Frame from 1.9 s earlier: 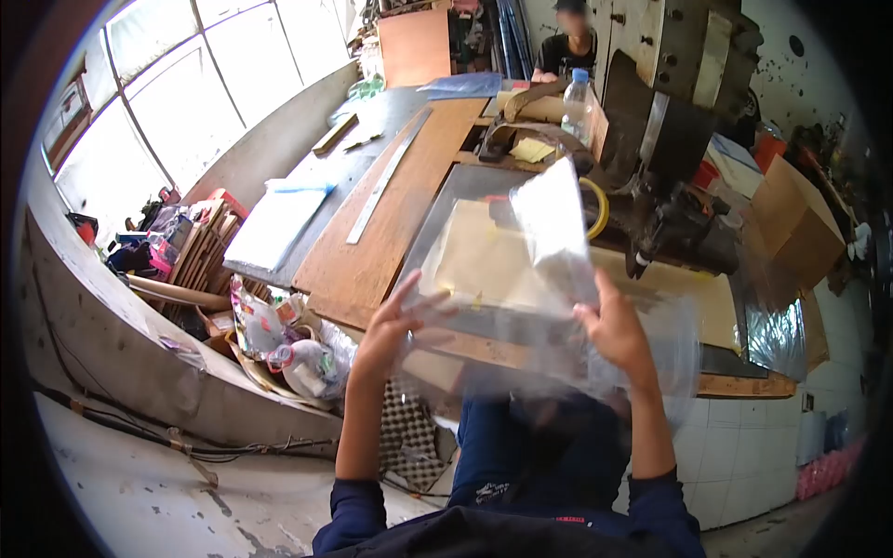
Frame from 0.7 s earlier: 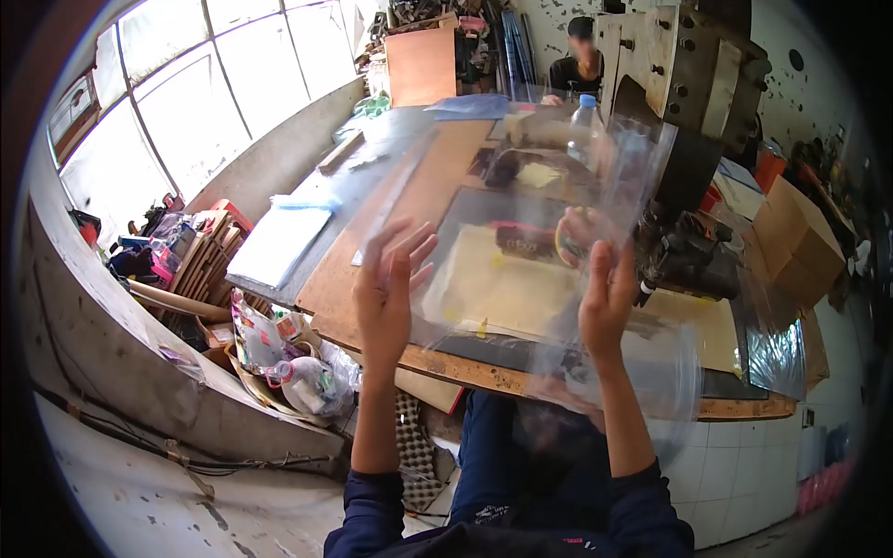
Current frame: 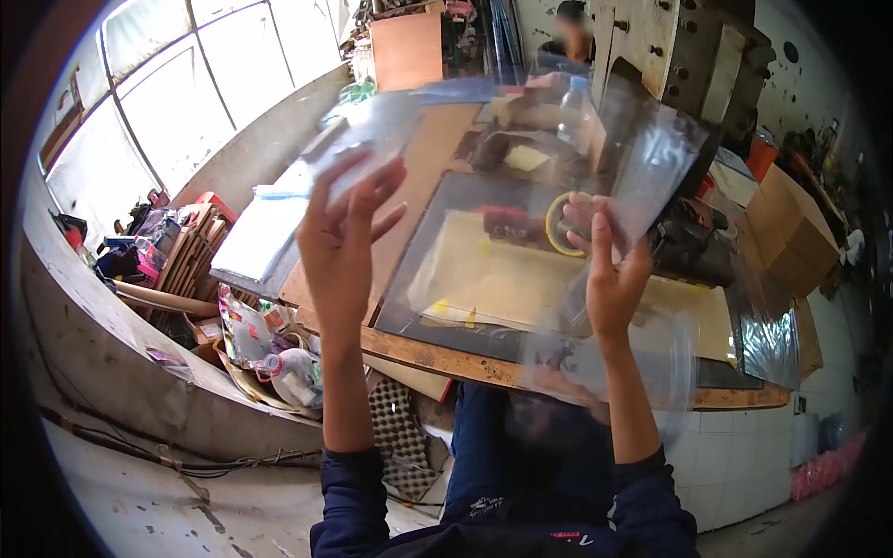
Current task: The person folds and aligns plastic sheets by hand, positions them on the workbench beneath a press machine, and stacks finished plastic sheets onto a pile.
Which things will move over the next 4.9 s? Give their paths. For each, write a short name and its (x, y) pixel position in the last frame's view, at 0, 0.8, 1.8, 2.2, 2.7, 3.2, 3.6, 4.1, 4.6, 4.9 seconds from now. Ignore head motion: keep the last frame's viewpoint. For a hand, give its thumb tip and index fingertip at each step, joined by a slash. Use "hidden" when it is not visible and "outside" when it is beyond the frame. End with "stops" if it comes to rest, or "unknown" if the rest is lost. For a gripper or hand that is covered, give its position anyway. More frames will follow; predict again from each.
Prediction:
bunch of clear plastic sheets: (495, 174) (589, 366) (585, 359) (586, 358) (598, 357) (597, 357) (588, 361) (579, 356) stops
left hand: (368, 180)/(364, 151) (483, 317)/(509, 292) (496, 340)/(504, 302) (502, 332)/(505, 310) (510, 324)/(504, 320) (512, 322)/(503, 321) (508, 325)/(502, 320) (481, 340)/(477, 309) stops
right hand: (591, 222)/(592, 202) (593, 334)/(592, 329) (560, 332)/(546, 321) (557, 334)/(539, 316) (723, 353)/(719, 339) (563, 328)/(565, 325) (558, 327)/(555, 323) (593, 343)/(586, 340) (544, 338)/(537, 338) (542, 337)/(536, 335)

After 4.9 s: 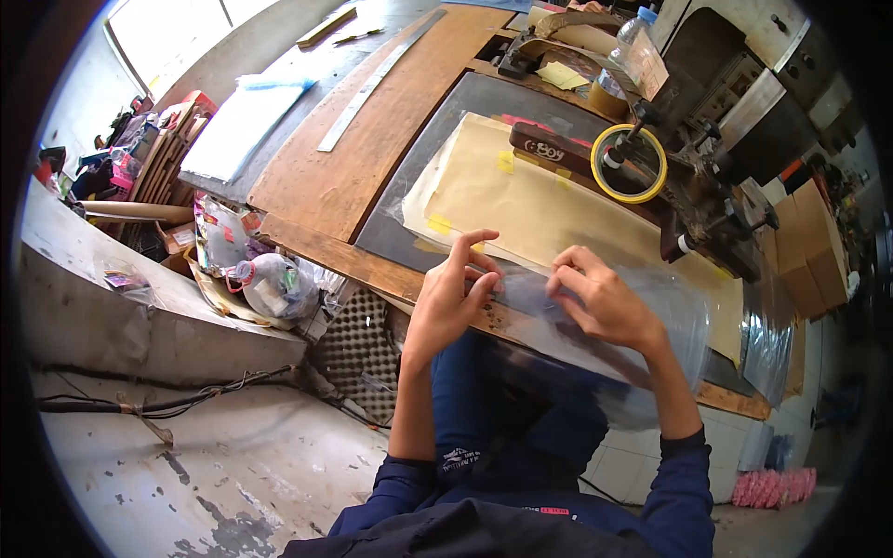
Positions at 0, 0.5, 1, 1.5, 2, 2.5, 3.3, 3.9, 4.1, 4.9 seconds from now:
bunch of clear plastic sheets: (603, 332) (614, 319) (632, 330) (620, 339) (619, 334) (622, 331) (622, 333) (620, 338) (617, 338) (626, 336)
clear plastic strip: hidden (632, 387) (764, 426) (561, 429) hidden hidden hidden hidden hidden hidden
left hand: (495, 277)/(493, 236) (515, 282)/(513, 248) (540, 307)/(528, 277) (527, 287)/(527, 273) (525, 288)/(532, 285) (521, 275)/(536, 290) (527, 282)/(540, 288) (516, 296)/(523, 275) (519, 288)/(532, 276) (525, 283)/(537, 269)
right hand: (564, 294)/(558, 291) (679, 371)/(677, 372) (827, 412)/(836, 399) (580, 291)/(566, 284) (582, 276)/(579, 271) (587, 269)/(582, 265) (644, 299)/(640, 299) (581, 271)/(572, 268) (579, 271)/(570, 271) (758, 377)/(760, 372)

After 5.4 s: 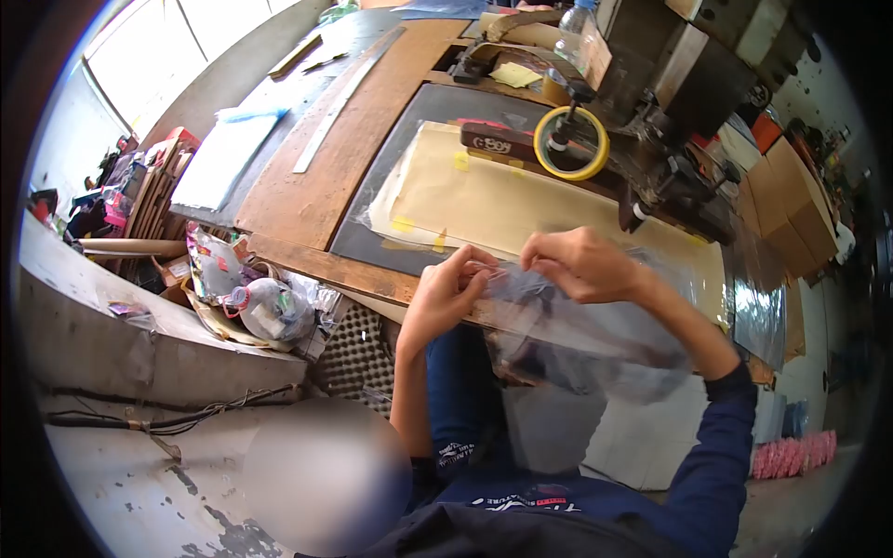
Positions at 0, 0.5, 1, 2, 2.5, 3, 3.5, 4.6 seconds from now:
left hand: (484, 271)/(490, 262) (493, 273)/(490, 256) (487, 267)/(482, 265) (483, 272)/(490, 264) (482, 269)/(489, 264) (476, 265)/(488, 262) (477, 263)/(491, 261) (511, 286)/(501, 261)
right hand: (537, 270)/(530, 265) (521, 270)/(509, 258) (514, 280)/(507, 255) (518, 281)/(515, 273) (843, 323)/(841, 315) (507, 275)/(507, 268) (511, 268)/(509, 260) (809, 356)/(808, 350)

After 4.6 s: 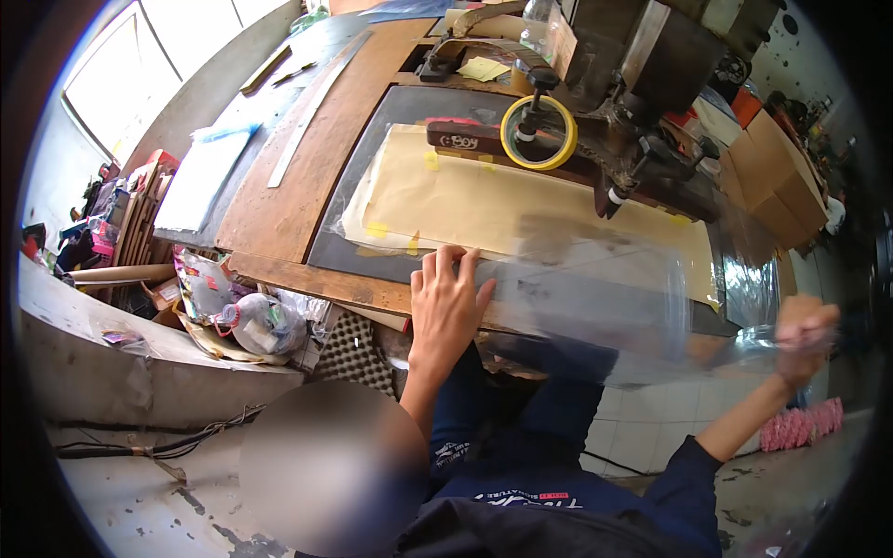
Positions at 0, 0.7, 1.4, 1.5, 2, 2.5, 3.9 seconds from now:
bunch of clear plastic sheets: (586, 304) (585, 299) (584, 298) (584, 298) (593, 291) (599, 165) (142, 245)
left hand: (488, 284)/(475, 259) (471, 277)/(473, 242) (470, 273)/(484, 259) (474, 273)/(483, 261) (497, 246)/(500, 229) (519, 133)/(477, 97) (108, 220)/(106, 201)
right hand: (805, 333)/(803, 326) (513, 265)/(513, 263) (511, 258)/(509, 253) (510, 262)/(506, 256) (589, 254)/(597, 238) (669, 58)/(693, 69) (307, 180)/(309, 187)

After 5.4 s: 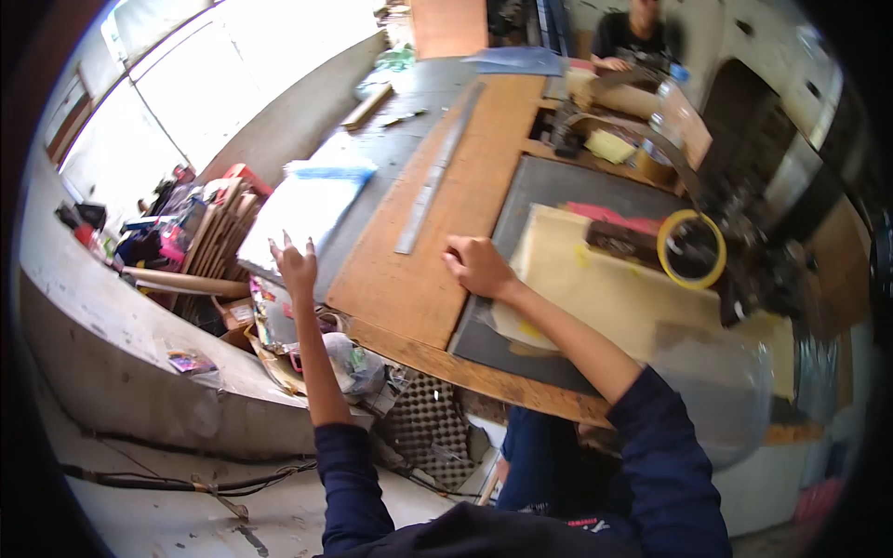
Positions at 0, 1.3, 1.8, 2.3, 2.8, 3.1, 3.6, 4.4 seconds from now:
stack of clear plastic sheets: (709, 393) (695, 430) (683, 428) (685, 397) (688, 391) (688, 394) (694, 393) (687, 386)
left hand: (308, 241)/(281, 232) (610, 500)/(624, 482) (628, 556)/(660, 497) (638, 378)/(638, 351) (649, 385)/(646, 373) (652, 380)/(655, 352) (649, 382)/(649, 370) (644, 372)/(645, 369)
right hand: (447, 255)/(448, 256) (755, 452)/(760, 430) (717, 371)/(723, 329) (705, 394)/(713, 373) (676, 385)/(680, 369) (731, 411)/(730, 410) (791, 416)/(793, 407) (685, 375)/(683, 359)

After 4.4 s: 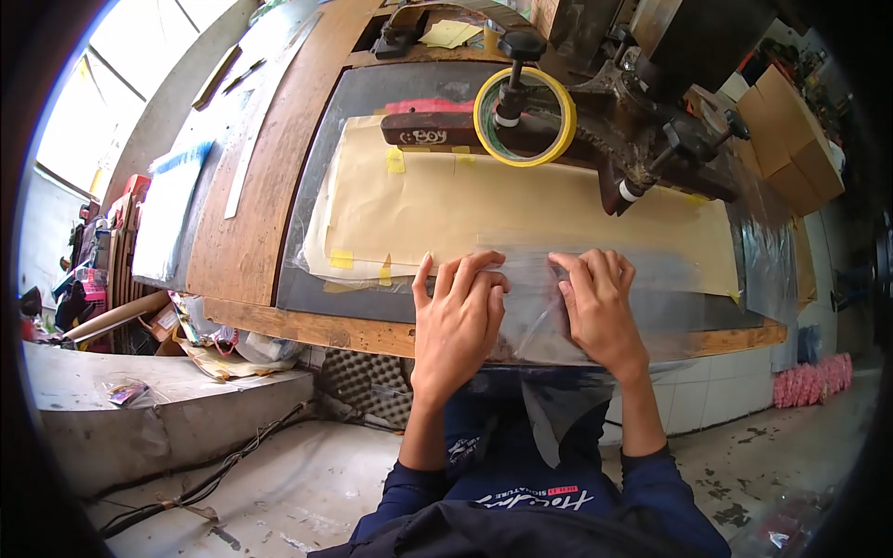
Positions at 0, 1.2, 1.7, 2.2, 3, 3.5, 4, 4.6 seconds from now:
stack of clear plastic sheets: (572, 300) (585, 304) (575, 312) (569, 312) (584, 316) (592, 312) (577, 299) (581, 302)
clear plastic strip: hidden (715, 405) (617, 447) hidden hidden hidden hidden hidden
left hand: (496, 291)/(497, 287) (508, 299)/(497, 261) (500, 296)/(476, 244) (483, 289)/(471, 229) (509, 292)/(510, 249) (505, 292)/(499, 259) (499, 285)/(499, 254) (501, 292)/(496, 244)
right hand: (565, 286)/(557, 266) (819, 392)/(832, 383) (617, 314)/(611, 301) (555, 276)/(535, 250) (673, 358)/(675, 352) (812, 372)/(813, 361) (563, 274)/(564, 267) (560, 280)/(539, 247)

